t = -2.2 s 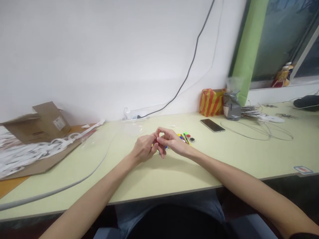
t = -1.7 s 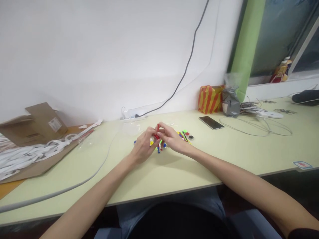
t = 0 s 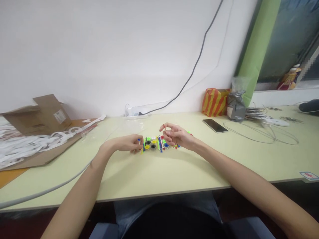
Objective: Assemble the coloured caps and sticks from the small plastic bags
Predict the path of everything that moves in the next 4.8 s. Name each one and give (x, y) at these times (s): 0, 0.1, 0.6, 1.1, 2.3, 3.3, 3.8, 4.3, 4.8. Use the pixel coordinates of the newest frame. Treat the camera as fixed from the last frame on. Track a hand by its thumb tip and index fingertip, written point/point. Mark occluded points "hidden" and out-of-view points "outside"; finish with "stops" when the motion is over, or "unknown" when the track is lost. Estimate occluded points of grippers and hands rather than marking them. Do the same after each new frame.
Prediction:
red stick: (165, 130) (165, 131) (166, 130) (167, 131) (167, 132) (167, 132) (152, 139) (140, 142) (141, 145)
left hand: (143, 149)/(141, 149) (142, 150)/(141, 149) (140, 151)/(140, 148) (142, 150)/(139, 148) (140, 147)/(138, 145) (139, 147)/(137, 144) (137, 132)/(140, 134) (132, 133)/(137, 134) (134, 133)/(139, 134)
right hand: (166, 134)/(162, 131) (166, 134)/(161, 132) (167, 134)/(160, 129) (166, 139)/(160, 131) (165, 140)/(158, 134) (164, 131)/(161, 135) (150, 130)/(155, 135) (138, 135)/(143, 136) (140, 141)/(143, 141)

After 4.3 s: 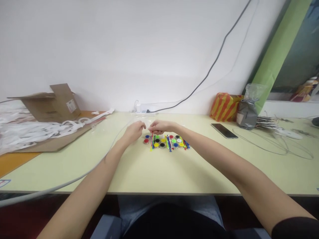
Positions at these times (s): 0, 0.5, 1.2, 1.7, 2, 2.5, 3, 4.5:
red stick: (152, 138) (151, 141) (150, 145) stops
white cap: hidden hidden hidden (179, 121) (179, 126) (177, 129) (178, 132) (155, 120)
white stick: (182, 125) (182, 125) (181, 122) (181, 119) (180, 124) (180, 127) (181, 129) (160, 132)
left hand: (141, 128)/(146, 130) (143, 128)/(147, 130) (145, 127)/(150, 129) (165, 125)/(168, 121) (181, 129)/(180, 129) (180, 131)/(180, 127) (181, 134)/(179, 134) (156, 120)/(156, 121)
right hand: (148, 131)/(153, 133) (149, 137)/(152, 137) (182, 125)/(180, 122) (179, 114)/(176, 115) (182, 121)/(180, 127) (181, 128)/(180, 126) (183, 126)/(182, 131) (162, 129)/(160, 134)

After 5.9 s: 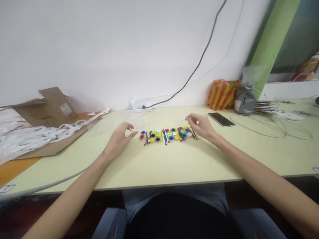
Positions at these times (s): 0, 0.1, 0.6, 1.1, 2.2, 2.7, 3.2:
left hand: (137, 132)/(134, 130) (139, 134)/(137, 132) (141, 141)/(142, 139) (141, 142)/(143, 141) (139, 133)/(139, 136) (141, 134)/(141, 126) (143, 140)/(142, 125)
right hand: (189, 120)/(187, 123) (188, 122)/(186, 124) (187, 124)/(185, 127) (186, 125)/(185, 127) stops

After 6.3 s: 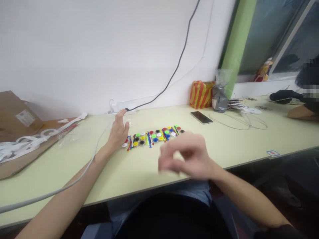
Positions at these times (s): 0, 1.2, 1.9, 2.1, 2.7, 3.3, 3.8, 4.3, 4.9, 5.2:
green cap: (178, 128) (153, 128) (146, 128) (147, 128) (146, 129) (147, 130) (149, 130) (149, 130) (149, 132) (152, 132)
green stick: hidden hidden hidden hidden (177, 131) (175, 126) (171, 119) (164, 123) (152, 133) (153, 133)
left hand: (129, 121)/(127, 110) (157, 132)/(156, 130) (149, 129)/(147, 131) (149, 130)/(147, 132) (150, 131)/(145, 135) (151, 132)/(147, 135) (152, 132)/(149, 134) (153, 133)/(152, 132) stops
right hand: (161, 166)/(159, 174) (153, 127)/(155, 129) (174, 128)/(175, 128) (175, 128)/(176, 129) (175, 129)/(176, 131) (171, 119)/(173, 123) (168, 117)/(172, 121) (162, 122)/(163, 123) (150, 132)/(152, 131) (153, 131)/(155, 130)

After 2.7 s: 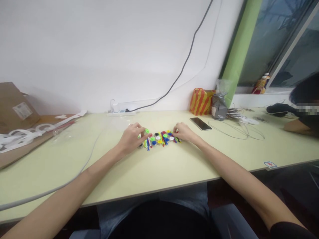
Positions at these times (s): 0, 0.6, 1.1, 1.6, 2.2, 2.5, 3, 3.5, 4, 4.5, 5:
green stick: (176, 136) (174, 131) (171, 123) (163, 127) (150, 136) (151, 136) (152, 135) stops
left hand: (150, 134)/(145, 138) (151, 135)/(147, 137) (152, 135)/(148, 137) (153, 136)/(151, 136) (154, 137)/(150, 138) (154, 137)/(151, 138) (150, 137)/(154, 133) (154, 137)/(155, 132) (151, 135)/(157, 126) (150, 134)/(154, 129) (151, 136)/(153, 135)
right hand: (174, 134)/(175, 135) (171, 124)/(173, 127) (169, 121)/(172, 126) (163, 125)/(164, 127) (151, 134)/(152, 134) (153, 133)/(155, 133) (153, 132)/(155, 132) (153, 131)/(156, 132) (155, 131)/(155, 133) (154, 132)/(153, 132) (154, 133)/(153, 133)

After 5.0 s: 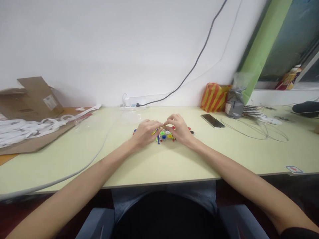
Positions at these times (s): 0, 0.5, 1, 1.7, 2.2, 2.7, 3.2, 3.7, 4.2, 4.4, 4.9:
green cap: (161, 127) (161, 128) (170, 120) stops
green stick: (163, 127) (163, 128) (171, 120) stops
red cap: (189, 129) (189, 129) (189, 129) (189, 129) (189, 129) (192, 124) (167, 123) (162, 122) stops
red stick: hidden hidden hidden hidden hidden hidden hidden hidden (184, 130) (184, 130) (183, 122)
left hand: (162, 129)/(163, 129) (162, 128)/(163, 127) (154, 123)/(155, 109) (157, 123)/(159, 113) (158, 124)/(160, 113) (159, 125)/(161, 115) (165, 129)/(165, 124) (160, 126)/(161, 124) (162, 127)/(161, 127) stops
right hand: (164, 127)/(164, 127) (164, 126)/(164, 128) (176, 118)/(173, 120) (184, 124)/(186, 125) (186, 124)/(186, 124) (192, 125)/(192, 126) (165, 126)/(165, 127) (183, 126)/(183, 127) (183, 130)/(182, 130) (184, 129)/(183, 130) (183, 121)/(183, 123)

